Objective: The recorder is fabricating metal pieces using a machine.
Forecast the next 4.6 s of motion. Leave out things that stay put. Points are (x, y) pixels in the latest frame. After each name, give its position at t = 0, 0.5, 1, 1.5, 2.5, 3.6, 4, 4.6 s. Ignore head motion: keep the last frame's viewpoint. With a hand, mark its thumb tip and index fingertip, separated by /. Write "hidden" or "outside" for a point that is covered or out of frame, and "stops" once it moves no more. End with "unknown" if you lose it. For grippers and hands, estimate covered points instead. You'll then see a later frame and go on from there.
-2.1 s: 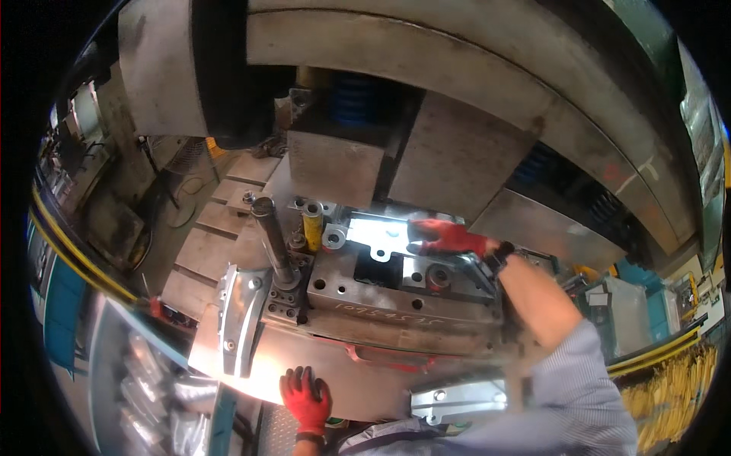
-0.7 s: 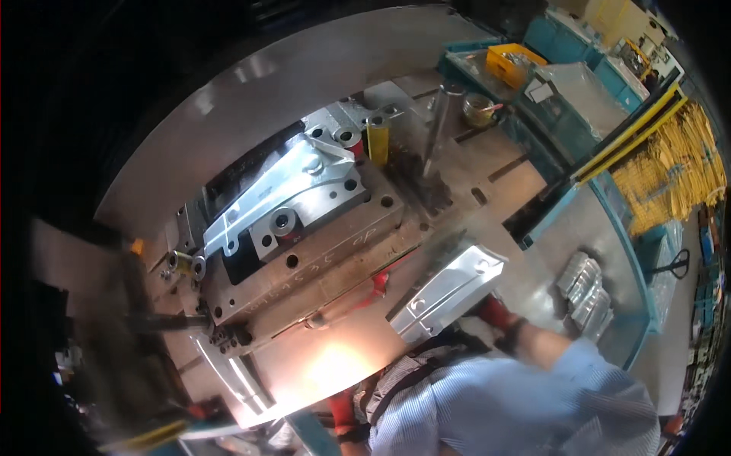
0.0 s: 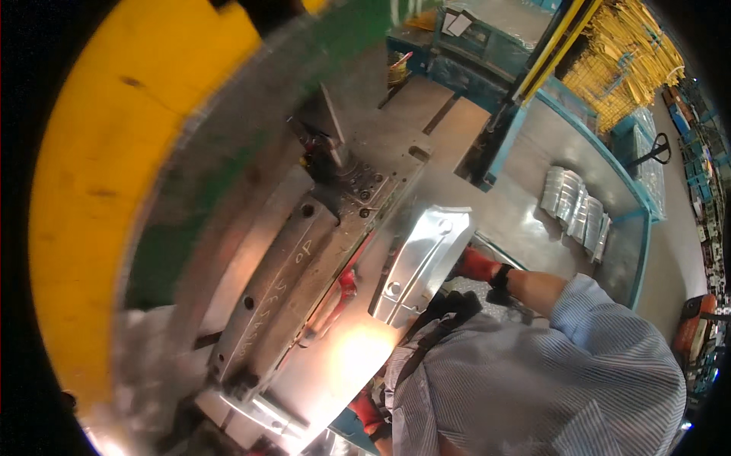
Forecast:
stamped sheet metal bracket: (220, 236) (220, 236) (220, 236) (233, 238) (302, 359) (303, 343) (317, 331) (335, 321)
left hand: (364, 381)/(355, 375) (371, 398)/(366, 392) (226, 357)/(195, 335) (208, 305)/(192, 271) (354, 408)/(305, 420) (330, 396)/(284, 427) (336, 393)/(291, 410) (347, 388)/(302, 414)
right hand: (451, 274)/(447, 249) (463, 276)/(465, 248) (407, 277)/(396, 247) (407, 283)/(393, 254) (405, 279)/(392, 250) (405, 278)/(393, 248) (404, 278)/(391, 249) (404, 278)/(396, 253)

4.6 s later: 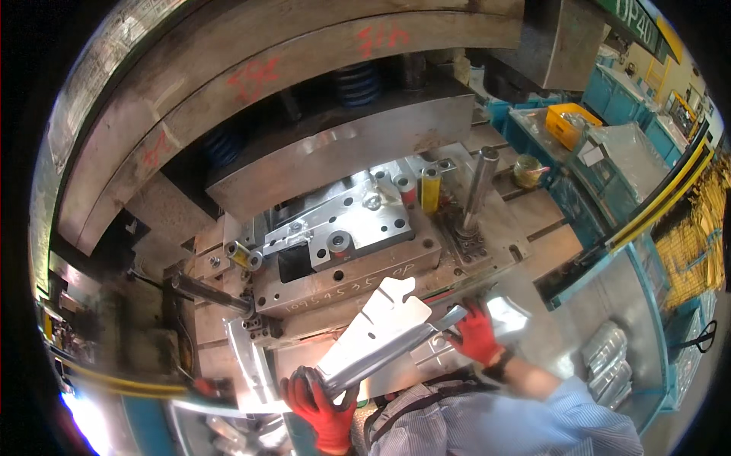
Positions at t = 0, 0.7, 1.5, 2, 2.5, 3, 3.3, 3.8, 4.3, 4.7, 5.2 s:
stamped sheet metal bracket: (384, 334) (349, 361) (237, 356) (239, 355) (242, 356) stops
stamped sheet metal bracket: (471, 335) (471, 335) (471, 335) (471, 335) (471, 335) (470, 337) (469, 339) (429, 314) (335, 213) (359, 210) (341, 210)
left hand: (357, 386)/(314, 378) (353, 404)/(300, 397) (272, 380)/(244, 387) (276, 379)/(248, 384) (284, 381)/(249, 382) (266, 378)/(254, 378) (261, 379)/(251, 378) (254, 386)/(251, 385) (356, 432)/(359, 430) (349, 420)/(354, 419) (332, 412)/(334, 409)
right hand: (452, 338)/(458, 316) (453, 337)/(457, 310) (467, 342)/(461, 311) (481, 348)/(462, 312) (480, 349)/(461, 312) (485, 353)/(458, 314) (485, 353)/(456, 317) (444, 344)/(413, 293) (340, 236)/(322, 199) (360, 215)/(343, 202) (350, 216)/(337, 195)

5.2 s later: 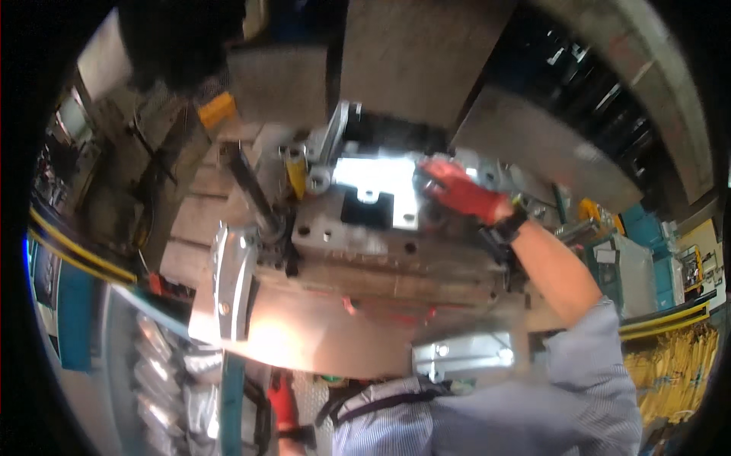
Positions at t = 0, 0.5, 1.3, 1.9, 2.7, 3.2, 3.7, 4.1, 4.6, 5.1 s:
stamped sheet metal bracket: (405, 179) (400, 178) (400, 178) (400, 178) (400, 178) (397, 193) (414, 195) (257, 300) (224, 284) (230, 277)
stamped sheet metal bracket: (463, 355) (463, 355) (463, 355) (463, 355) (463, 355) (463, 355) (463, 355) (463, 355) (461, 345) (435, 218)
left hand: (289, 375)/(291, 372) (323, 384)/(307, 366) (311, 379)/(314, 373) (312, 378)/(315, 374) (311, 315)/(304, 287) (338, 193)/(344, 154) (360, 224)/(355, 161) (267, 386)/(226, 354) (243, 329)/(202, 323) (254, 320)/(212, 305)
right hand: (430, 193)/(425, 166) (480, 399)/(472, 390) (458, 382)/(461, 373) (457, 380)/(458, 373) (464, 376)/(475, 347) (450, 371)/(448, 330) (455, 372)/(453, 329) (459, 374)/(450, 331) (463, 366)/(465, 311) (445, 254)/(452, 176)

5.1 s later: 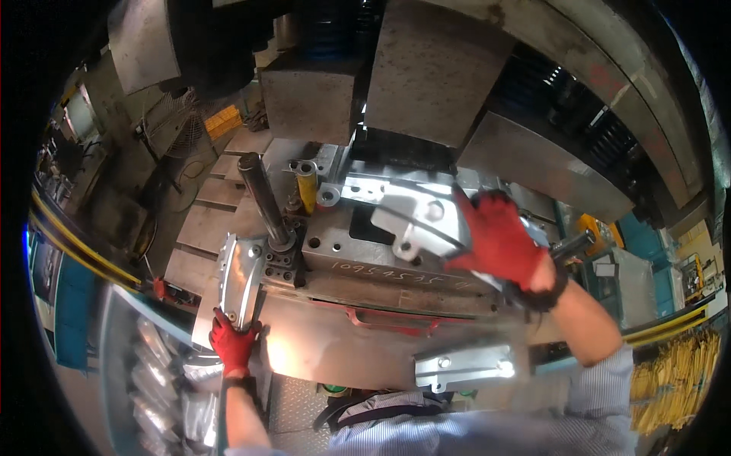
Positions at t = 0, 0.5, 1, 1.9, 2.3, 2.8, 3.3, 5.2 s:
stamped sheet metal bracket: (448, 231) (410, 195) (411, 197) (417, 195) (417, 195) (417, 195) hidden (404, 265)
left hand: (262, 326)/(221, 308) (287, 385)/(267, 381) (295, 393)/(287, 387) (341, 391)/(329, 368) (335, 385)/(333, 374) (323, 390)/(320, 378) (321, 385)/(322, 375) (339, 338)/(307, 271)
right hand: (457, 266)/(464, 192) (416, 216)/(407, 178) (427, 204)/(412, 184) (487, 415)/(480, 410) (468, 393)/(467, 387) (462, 394)/(466, 387) (461, 392)/(465, 383) (461, 384)/(457, 343)

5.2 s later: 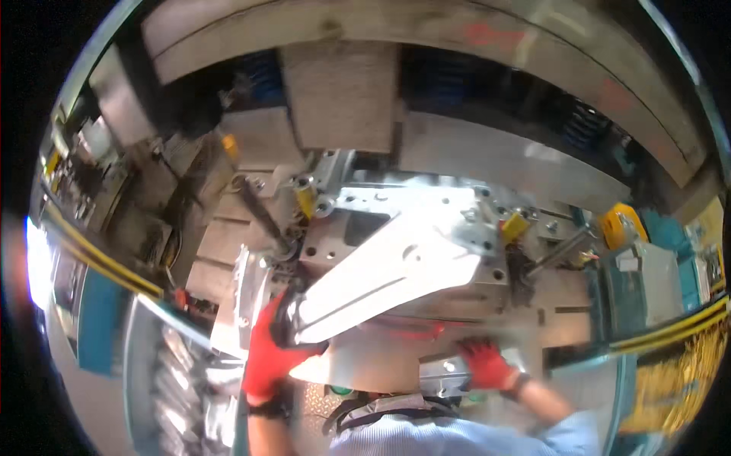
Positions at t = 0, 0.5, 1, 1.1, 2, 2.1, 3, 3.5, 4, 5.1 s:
stamped sheet metal bracket: (386, 271) (220, 313) (249, 292) (249, 292) (251, 303) stops
stamped sheet metal bracket: (469, 370) (469, 368) (483, 338) (479, 318) (409, 204) (404, 207) (407, 200) (407, 200) (407, 200) hidden
left hand: (327, 342)/(299, 281) (242, 357)/(217, 350) (273, 330)/(231, 317) (274, 327)/(232, 314) (334, 353)/(315, 339) (331, 354)/(312, 341) (305, 398)/(300, 390) (334, 391)/(332, 377) (332, 389)/(333, 381) (318, 402)/(320, 387)
right hand: (469, 388)/(464, 346) (472, 387)/(465, 346) (482, 364)/(490, 307) (482, 352)/(489, 290) (418, 222)/(402, 193) (414, 223)/(399, 196) (508, 356)/(512, 325) (489, 405)/(488, 399) (475, 397)/(481, 388) (478, 416)/(487, 402)

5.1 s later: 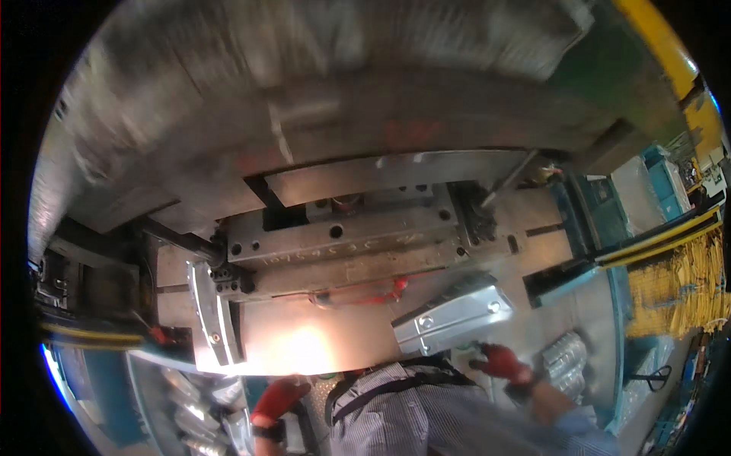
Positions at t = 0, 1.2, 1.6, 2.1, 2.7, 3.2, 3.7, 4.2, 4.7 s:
stamped sheet metal bracket: hidden (340, 171) (300, 288) (212, 328) (223, 295) (226, 296) (226, 302) (219, 313) (216, 312)
stamped sheet metal bracket: (452, 320) (452, 320) (452, 320) (452, 320) (445, 307) (336, 158) (344, 165) (333, 160) (333, 160)
left hand: (312, 391)/(309, 375) (291, 203)/(276, 144) (286, 361)/(229, 340) (240, 369)/(202, 376) (249, 331)/(210, 331) (249, 329)/(208, 328) (247, 335)/(208, 334) (233, 357)/(212, 354) (334, 384)/(309, 369)
right hand: (476, 364)/(482, 346) (453, 341)/(443, 299) (456, 338)/(437, 298) (462, 337)/(438, 297) (457, 339)/(438, 282) (350, 182)/(340, 139) (357, 162)/(338, 148) (394, 199)/(373, 166) (492, 371)/(488, 362)

